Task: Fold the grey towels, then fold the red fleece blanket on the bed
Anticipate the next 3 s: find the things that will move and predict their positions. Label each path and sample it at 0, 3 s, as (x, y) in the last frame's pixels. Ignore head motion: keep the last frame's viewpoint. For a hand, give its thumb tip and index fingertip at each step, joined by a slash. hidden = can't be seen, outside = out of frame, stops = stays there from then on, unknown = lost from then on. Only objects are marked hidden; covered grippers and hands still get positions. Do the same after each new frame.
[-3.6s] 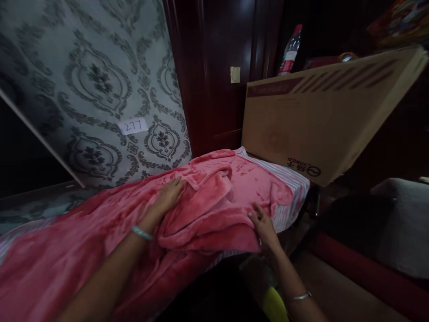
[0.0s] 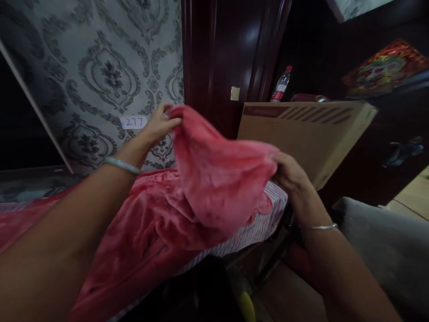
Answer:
red fleece blanket: (181, 201) (139, 218)
left hand: (181, 122)/(178, 115) (144, 231)/(143, 232)
right hand: (266, 159)/(268, 159) (306, 142)/(306, 139)

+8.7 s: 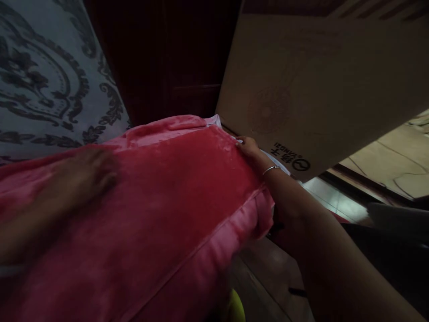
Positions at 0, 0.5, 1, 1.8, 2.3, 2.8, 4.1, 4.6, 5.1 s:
red fleece blanket: (114, 233) (116, 215) (77, 227) (47, 262) outside outside outside outside hidden
left hand: (116, 170)/(115, 159) (183, 214)/(189, 192) (183, 215)/(191, 194) (140, 272)/(166, 244) outside/(202, 292) unknown
right hand: (237, 145)/(236, 139) (252, 162)/(254, 162) (258, 164)/(257, 162) (259, 148)/(261, 146) (250, 166)/(250, 161) (166, 317)/(152, 293) (160, 288)/(143, 276) (177, 309)/(148, 304) (174, 311)/(161, 295)

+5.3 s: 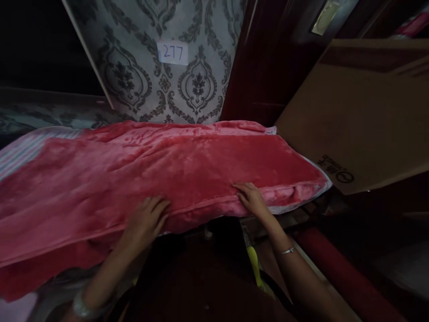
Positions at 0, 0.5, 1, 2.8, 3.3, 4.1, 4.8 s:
red fleece blanket: (161, 179) (167, 179) (170, 179) (180, 188) (179, 189) (166, 171) (196, 158)
left hand: (163, 213)/(167, 206) (168, 204)/(172, 205) (168, 203)/(172, 201) (2, 118)/outside (40, 132)/(24, 132) (129, 142)/(128, 138) (192, 161)/(192, 151)
right hand: (237, 193)/(230, 186) (239, 190)/(230, 185) (241, 187)/(237, 183) (221, 183)/(219, 175) (219, 181)/(217, 174) (217, 175)/(214, 167) (257, 162)/(260, 154)

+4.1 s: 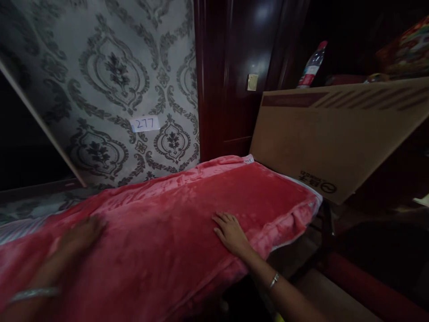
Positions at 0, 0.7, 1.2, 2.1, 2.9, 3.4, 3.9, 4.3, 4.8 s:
red fleece blanket: (158, 241) (189, 214) (191, 210) (185, 211) (186, 215) (190, 195) (186, 210) (189, 211) (211, 205)
left hand: (111, 219)/(110, 213) (185, 217)/(183, 204) (186, 217)/(182, 204) (187, 218)/(182, 204) (184, 221)/(180, 208) unknown
right hand: (216, 228)/(211, 218) (251, 199)/(251, 189) (273, 188)/(276, 181) (309, 190)/(316, 189) (309, 191)/(308, 186) (303, 188)/(299, 186) (306, 189)/(302, 186) (306, 189)/(310, 186) (308, 189)/(313, 187)

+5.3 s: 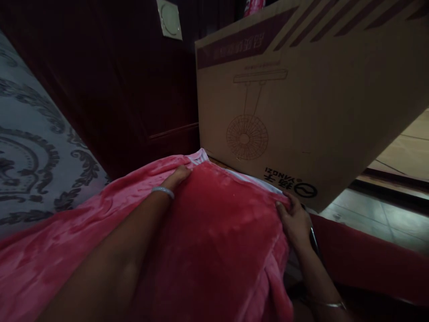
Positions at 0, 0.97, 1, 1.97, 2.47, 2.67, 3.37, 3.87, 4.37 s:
red fleece blanket: (144, 264) (160, 255) (161, 257) outside hidden hidden hidden hidden hidden
right hand: (279, 202)/(283, 194) (268, 189)/(266, 182) (269, 189)/(266, 182) unknown

